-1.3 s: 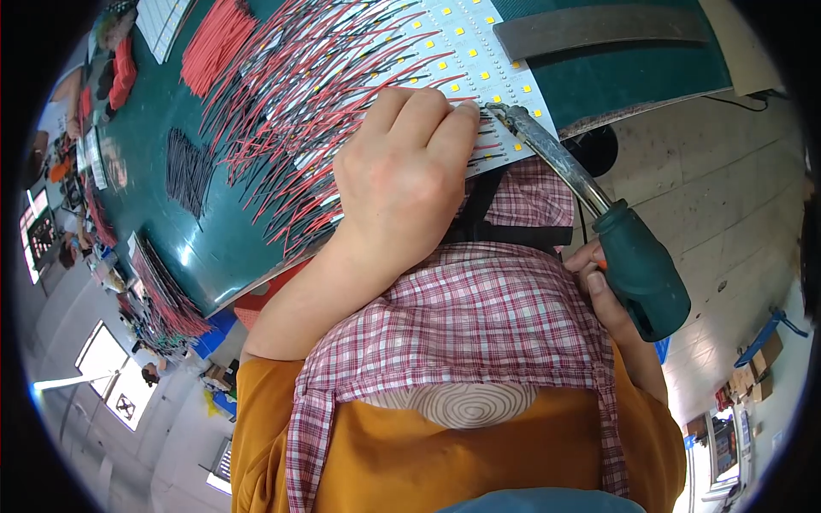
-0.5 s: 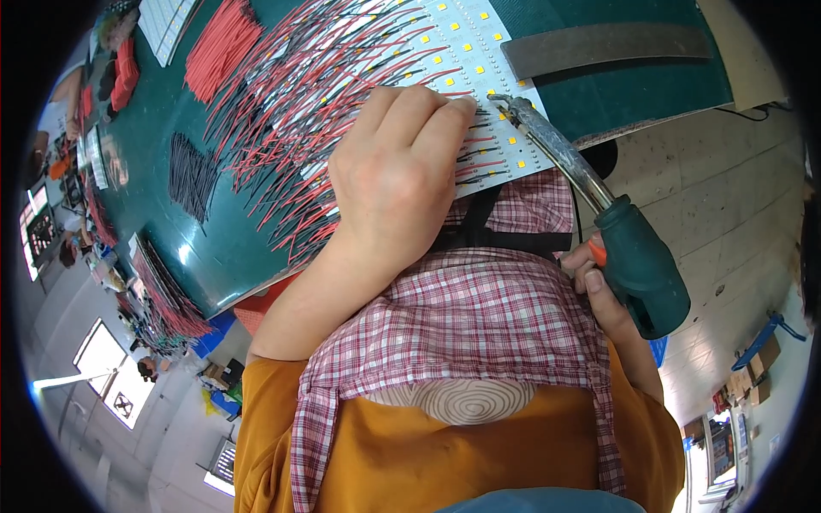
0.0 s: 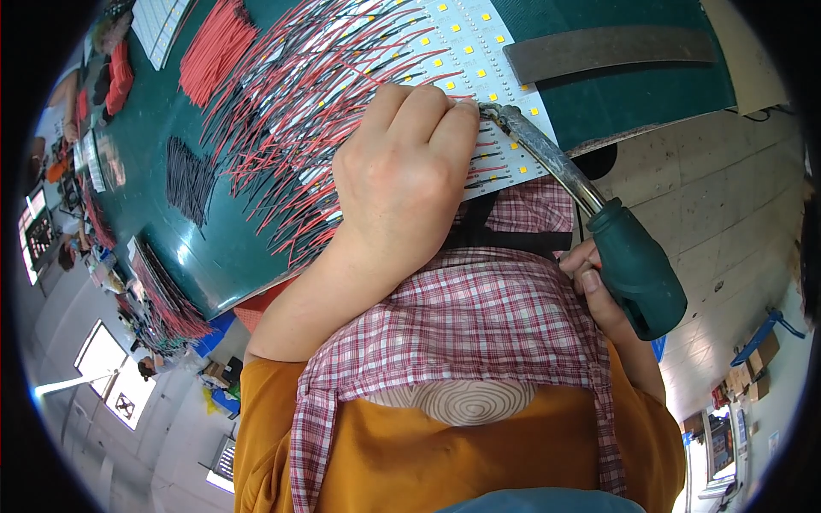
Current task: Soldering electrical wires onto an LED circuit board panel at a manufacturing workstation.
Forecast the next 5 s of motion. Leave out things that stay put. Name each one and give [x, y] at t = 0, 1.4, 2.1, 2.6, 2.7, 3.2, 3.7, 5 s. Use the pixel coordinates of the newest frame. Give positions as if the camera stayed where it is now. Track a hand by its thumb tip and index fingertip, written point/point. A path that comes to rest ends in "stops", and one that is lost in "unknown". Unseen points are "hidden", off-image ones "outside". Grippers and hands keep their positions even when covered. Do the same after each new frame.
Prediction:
green soldering gun: [618, 236] [637, 220] [628, 218] [631, 217] [639, 216] [639, 220] [632, 205] [651, 178]
bunch of black wires: [481, 113] [470, 96] [458, 83] [463, 81] [467, 81] [465, 92] [446, 72] hidden
left hand: [453, 135]/[463, 111] [439, 125]/[452, 95] [430, 112]/[440, 83] [435, 113]/[443, 81] [437, 115]/[444, 83] [437, 123]/[443, 95] [419, 104]/[431, 75] [370, 119]/[380, 85]
right hand: [575, 270]/[571, 259] [581, 262]/[578, 249] [578, 264]/[576, 244] [577, 262]/[572, 252] [583, 261]/[579, 237] [584, 266]/[578, 243] [582, 259]/[582, 211] [599, 230]/[594, 188]

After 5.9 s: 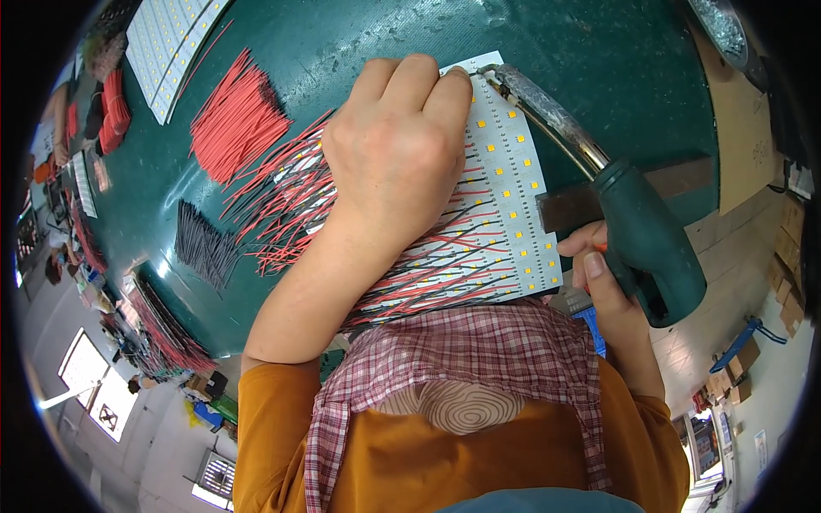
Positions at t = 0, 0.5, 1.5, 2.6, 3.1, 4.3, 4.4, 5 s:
green soldering gun: [626, 196] [643, 197] [623, 220] [645, 201] [640, 206] [641, 210] [640, 213] [597, 278]
bunch of black wires: [471, 76] [474, 81] [480, 92] hidden hidden hidden hidden hidden
bunch of red wires: hidden hidden hidden [218, 39] [238, 68] [170, 23] [187, 19] [480, 213]
left hand: [436, 102]/[455, 84] [430, 103]/[436, 94] [451, 124]/[464, 105] [215, 70]/[216, 32] [234, 67]/[237, 49] [256, 20]/[262, 11] [288, 39]/[281, 38] [455, 215]/[471, 197]
right hand: [579, 256]/[575, 239] [594, 258]/[599, 213] [574, 269]/[565, 263] [599, 246]/[604, 212] [593, 247]/[599, 213] [589, 252]/[596, 216] [587, 257]/[594, 219] [556, 307]/[552, 296]

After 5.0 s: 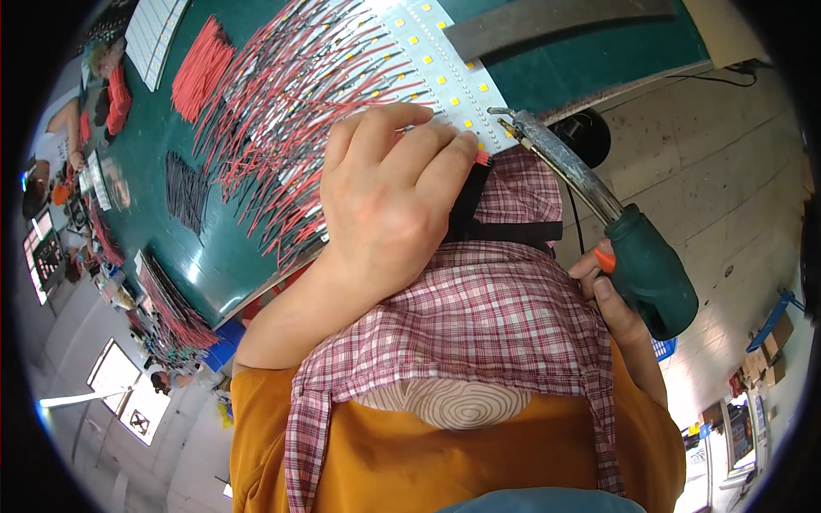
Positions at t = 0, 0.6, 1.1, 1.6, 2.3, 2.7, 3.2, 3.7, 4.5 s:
green soldering gun: [634, 240] [621, 240] [631, 242] [626, 230] [637, 226] [633, 223] [671, 222] outside [640, 213]
flat metal bar: [564, 13] [564, 13] [564, 13] [564, 13] [564, 13] [564, 13] [564, 13] outside outside
bunch of red wires: [480, 155] [477, 128] [480, 128] [474, 110] [486, 118] [480, 103] [483, 104] [483, 101] [467, 82]
left hand: [451, 161]/[465, 134] [457, 140]/[461, 126] [460, 146]/[467, 132] [447, 131]/[457, 110] [464, 136]/[468, 121] [456, 122]/[466, 102] [453, 121]/[467, 103] [450, 121]/[468, 104] [440, 109]/[451, 83]
right hand: [587, 277]/[582, 264] [579, 271]/[577, 267] [579, 277]/[577, 273] [578, 268]/[574, 264] [589, 270]/[583, 259] [584, 264]/[581, 260] [611, 264]/[605, 234] unknown

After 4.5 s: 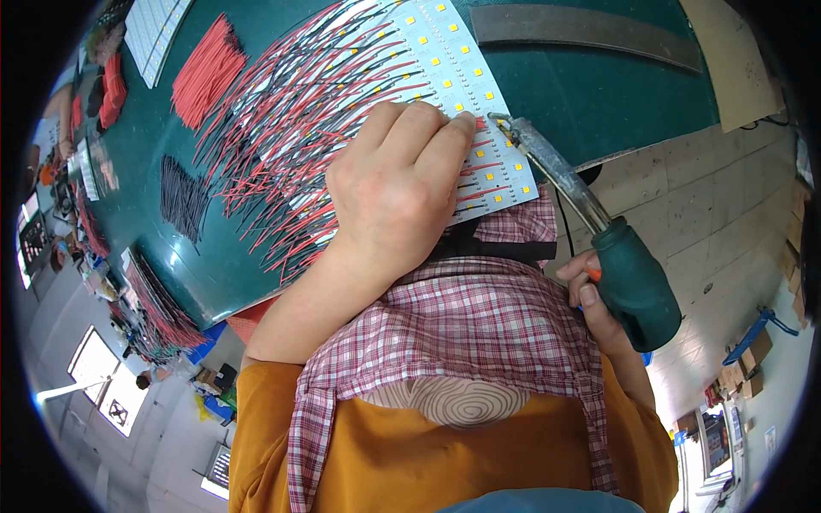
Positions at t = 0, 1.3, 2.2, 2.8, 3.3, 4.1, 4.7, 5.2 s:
green soldering gun: [621, 250] [605, 234] [605, 234] [609, 219] [607, 228] [610, 216] [624, 240] [621, 206]
bunch of red wires: [478, 124] [466, 111] [463, 107] [457, 92] [461, 100] [454, 87] hidden hidden
left hand: [449, 147]/[464, 126] [440, 139]/[453, 114] [435, 141]/[448, 111] [427, 121]/[442, 99] [431, 131]/[447, 105] [426, 118]/[438, 95] [437, 147]/[447, 125] [224, 70]/[228, 48]
right hand: [577, 285]/[572, 262] [564, 266]/[559, 255] [568, 273]/[567, 256] [565, 265]/[565, 232] [561, 270]/[561, 241] [564, 262]/[567, 245] [567, 288]/[564, 273] [573, 247]/[567, 232]

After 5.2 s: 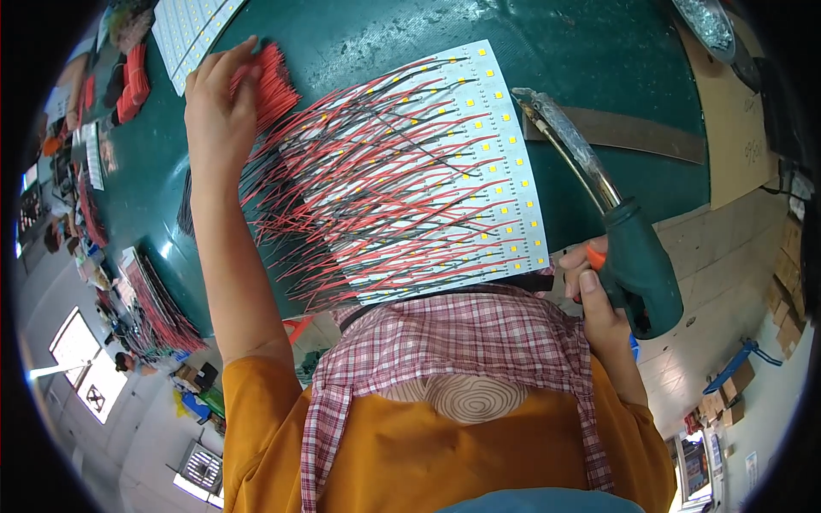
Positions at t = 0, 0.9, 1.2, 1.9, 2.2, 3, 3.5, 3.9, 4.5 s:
green soldering gun: [629, 232] [625, 262] [631, 255] [641, 209] [639, 205] [635, 208] [642, 166] [637, 168] [691, 178]
few red wires: [254, 62] [489, 126] [500, 115] [491, 70] [490, 66] [492, 70] [479, 46] [481, 46] hidden
left hand: [249, 63]/[255, 41] [462, 147]/[473, 131] [470, 146]/[483, 122] [458, 96]/[471, 83] [459, 90]/[472, 78] [461, 88]/[481, 73] [450, 60]/[466, 48] [451, 72]/[467, 54] [536, 127]/[546, 93]
right hand: [581, 269]/[576, 254] [574, 304]/[568, 289] [580, 296]/[574, 283] [588, 264]/[583, 244] [588, 262]/[590, 236] [580, 263]/[574, 246] [598, 232]/[598, 200] [591, 237]/[593, 213] [659, 226]/[641, 171]

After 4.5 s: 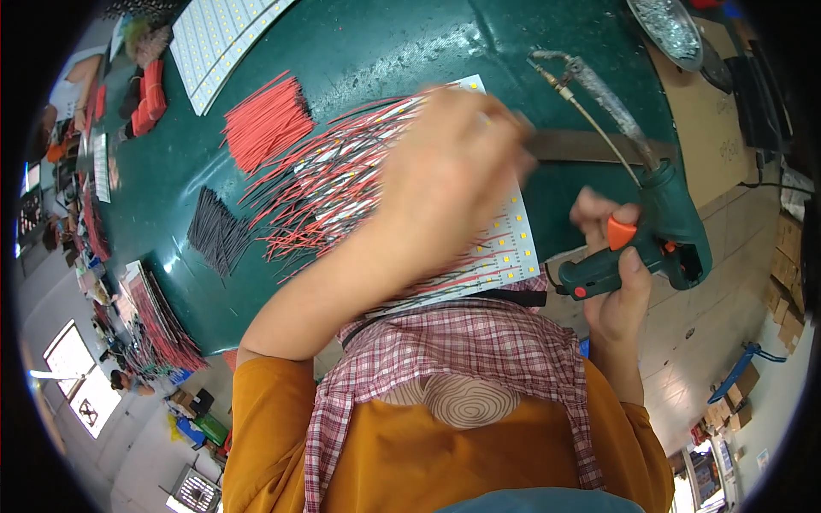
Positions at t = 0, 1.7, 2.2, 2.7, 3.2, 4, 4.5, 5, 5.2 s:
green soldering gun: [661, 205] [712, 186] [668, 217] [626, 225] [619, 254] [609, 288] [597, 300] [592, 304] [590, 305]
bunch of black wires: hidden hidden hidden [201, 177] [180, 181] [477, 227] [500, 218] stops
left hand: [516, 174]/[524, 142] [667, 296]/[663, 255] [312, 178]/[307, 141] [189, 179]/[186, 172] [172, 182]/[168, 174] [437, 235]/[453, 220] [479, 231]/[488, 217] stops

